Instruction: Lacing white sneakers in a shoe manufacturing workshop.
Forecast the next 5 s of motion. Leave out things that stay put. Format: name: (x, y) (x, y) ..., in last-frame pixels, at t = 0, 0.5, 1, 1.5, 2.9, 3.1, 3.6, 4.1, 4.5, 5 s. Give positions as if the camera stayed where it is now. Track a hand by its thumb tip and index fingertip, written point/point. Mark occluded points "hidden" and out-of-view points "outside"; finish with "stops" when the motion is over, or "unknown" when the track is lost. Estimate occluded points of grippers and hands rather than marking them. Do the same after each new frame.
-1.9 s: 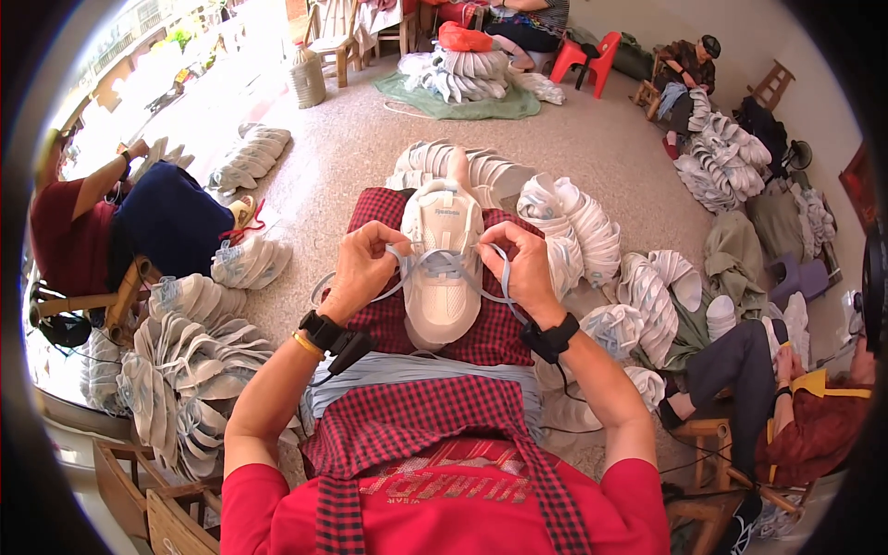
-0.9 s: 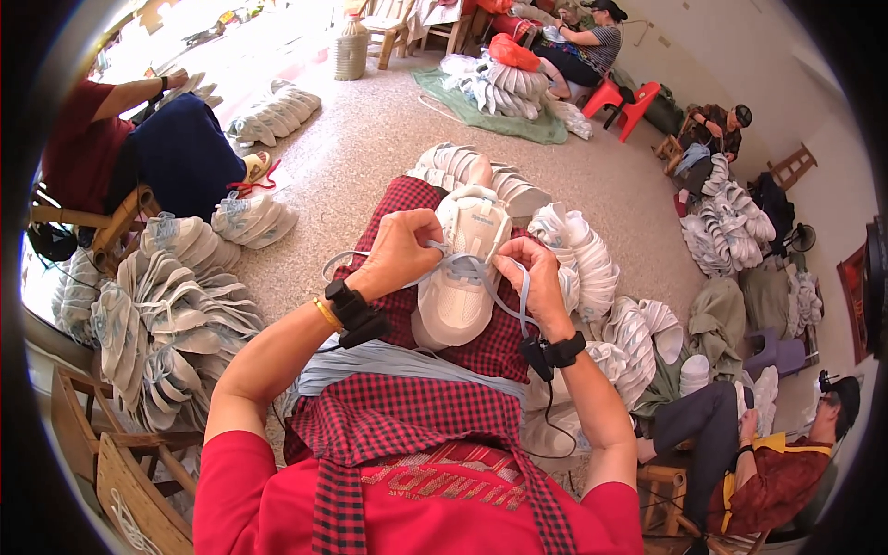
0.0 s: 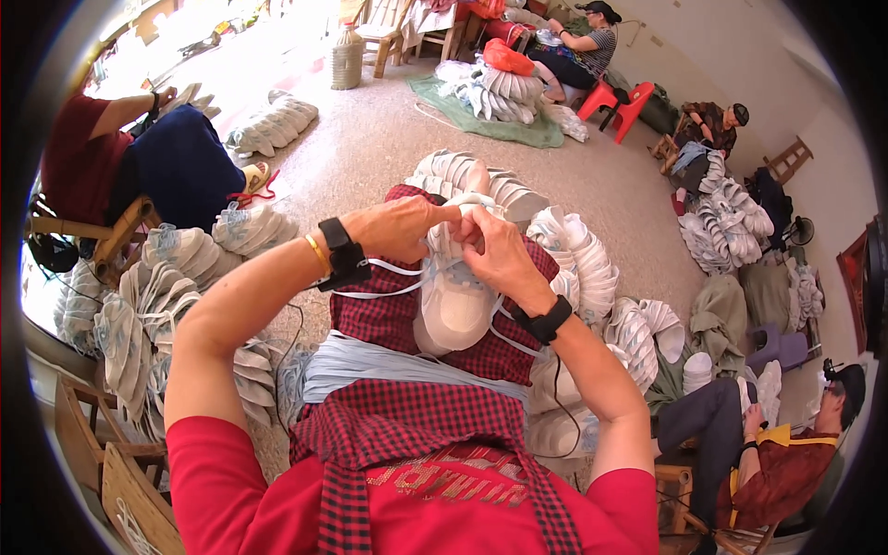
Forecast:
left hand: (422, 246)/(448, 226) (421, 252)/(441, 234) (431, 261)/(442, 233) (425, 257)/(446, 230) (451, 252)/(455, 246) (441, 250)/(437, 248) (443, 248)/(434, 243) (444, 249)/(437, 248) (454, 253)/(452, 251) (450, 255)/(454, 252)
right hand: (467, 242)/(464, 231) (461, 250)/(459, 236) (460, 248)/(460, 236) (462, 245)/(465, 235) (473, 224)/(481, 208) (472, 220)/(475, 209) stops

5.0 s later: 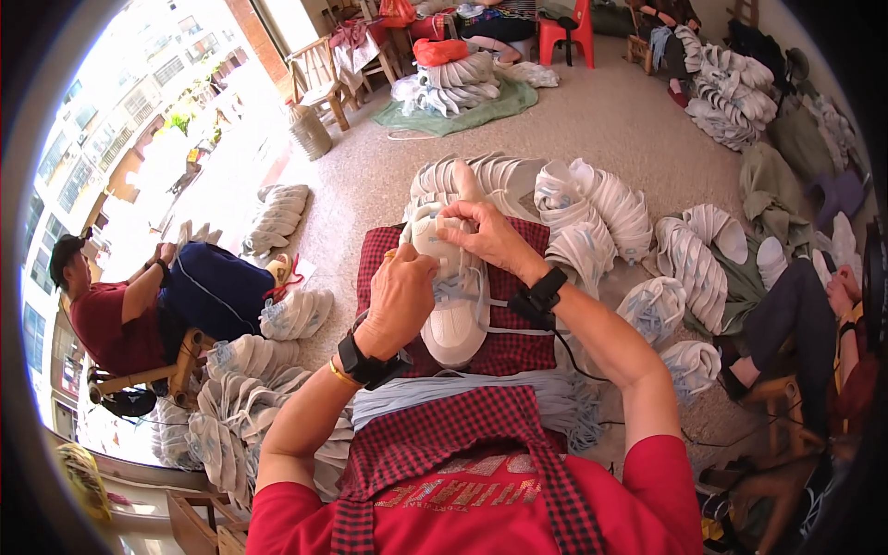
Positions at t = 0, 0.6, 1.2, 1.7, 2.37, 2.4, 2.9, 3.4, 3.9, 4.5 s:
left hand: (429, 272)/(432, 267) (437, 265)/(436, 239) (431, 247)/(431, 206) (425, 273)/(420, 258) (434, 293)/(416, 278) (437, 293)/(420, 275) (433, 274)/(433, 264) (435, 273)/(433, 267) (425, 281)/(427, 273) (429, 272)/(425, 274)
right hand: (439, 234)/(442, 221) (459, 236)/(460, 210) (539, 222)/(529, 215) (570, 228)/(563, 210) (528, 222)/(533, 221) (542, 208)/(547, 208) (500, 244)/(491, 230) (466, 259)/(461, 247) (465, 271)/(460, 253) (464, 261)/(459, 253)

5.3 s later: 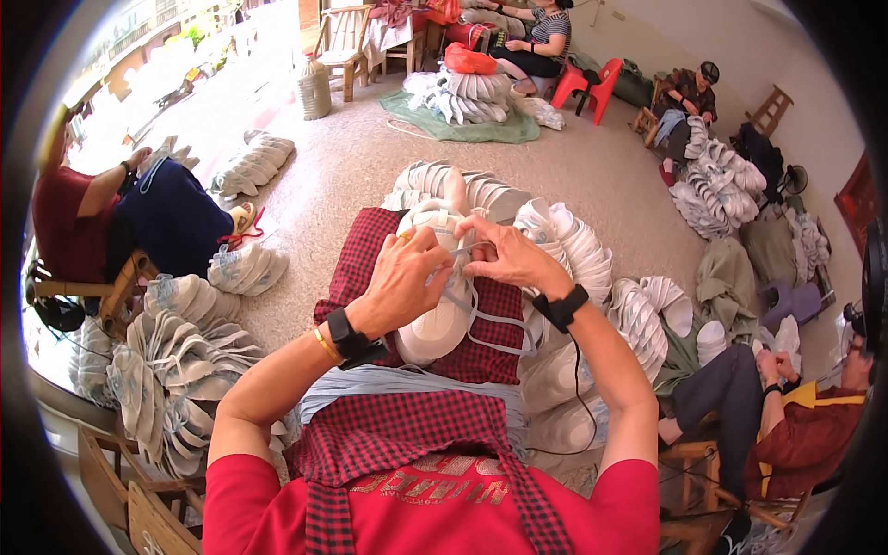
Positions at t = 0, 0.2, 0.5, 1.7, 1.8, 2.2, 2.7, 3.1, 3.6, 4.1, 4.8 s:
light blue shoelace: (452, 282) (455, 279) (438, 280) stops
left hand: (441, 267)/(443, 262) (443, 270)/(447, 271) (412, 247)/(415, 248) (439, 254)/(441, 246) (432, 252)/(431, 244) (427, 263)/(426, 253) (423, 250)/(425, 245) (424, 254)/(425, 253) (426, 256)/(426, 253) (432, 260)/(429, 256) (163, 269)/(155, 266)
right hand: (467, 267)/(462, 234) (464, 275)/(467, 244) (463, 270)/(468, 248) (464, 272)/(462, 263) (464, 270)/(464, 263) (457, 262)/(458, 257) (459, 260)/(462, 254) (459, 261)/(456, 246) (461, 253)/(466, 246) (457, 257)/(451, 241) (456, 255)/(460, 250)

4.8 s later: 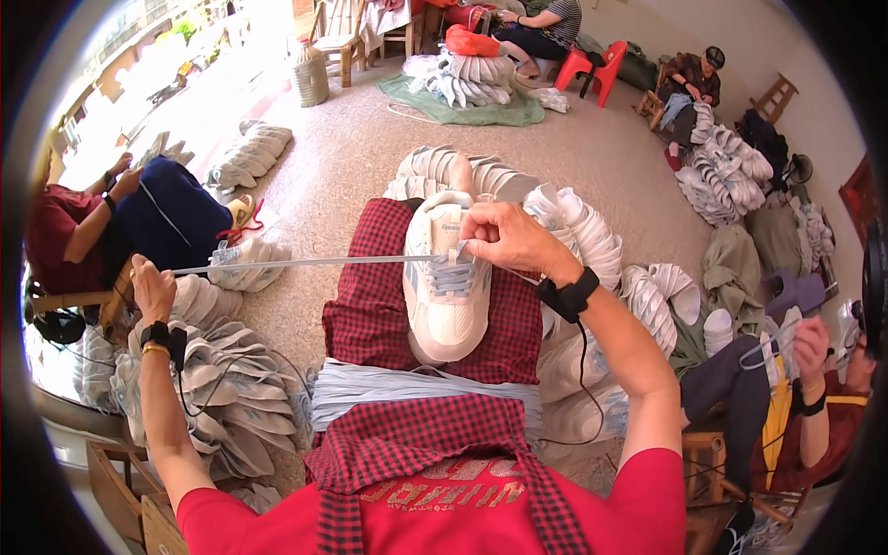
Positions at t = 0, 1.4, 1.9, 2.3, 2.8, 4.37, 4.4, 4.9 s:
left hand: (160, 273)/(151, 270) (409, 266)/(404, 250) (295, 240)/(302, 237) (137, 236)/(137, 232) (159, 225)/(166, 202) (412, 255)/(419, 246) (410, 255)/(418, 246) (409, 257)/(421, 219)
right hand: (469, 247)/(473, 242) (490, 271)/(489, 249) (570, 261)/(567, 257) (740, 274)/(739, 268) (645, 276)/(641, 266) (494, 242)/(484, 228) (494, 236)/(483, 225) (448, 237)/(435, 222)

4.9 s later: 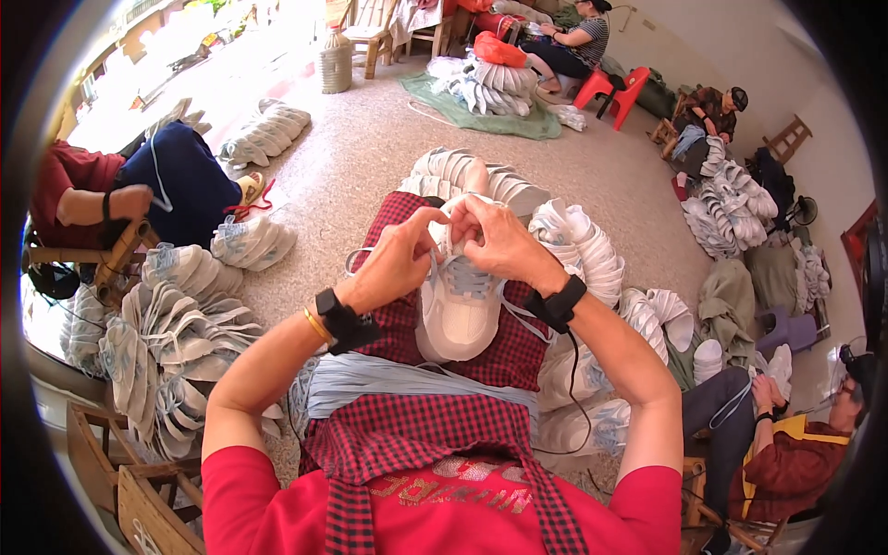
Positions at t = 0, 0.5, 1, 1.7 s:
left hand: (427, 255)/(444, 219) (444, 250)/(452, 226) (439, 230)/(447, 221) (438, 259)/(418, 275)
right hand: (469, 239)/(457, 224) (466, 249)/(464, 234) (663, 247)/(667, 240) (490, 249)/(496, 241)

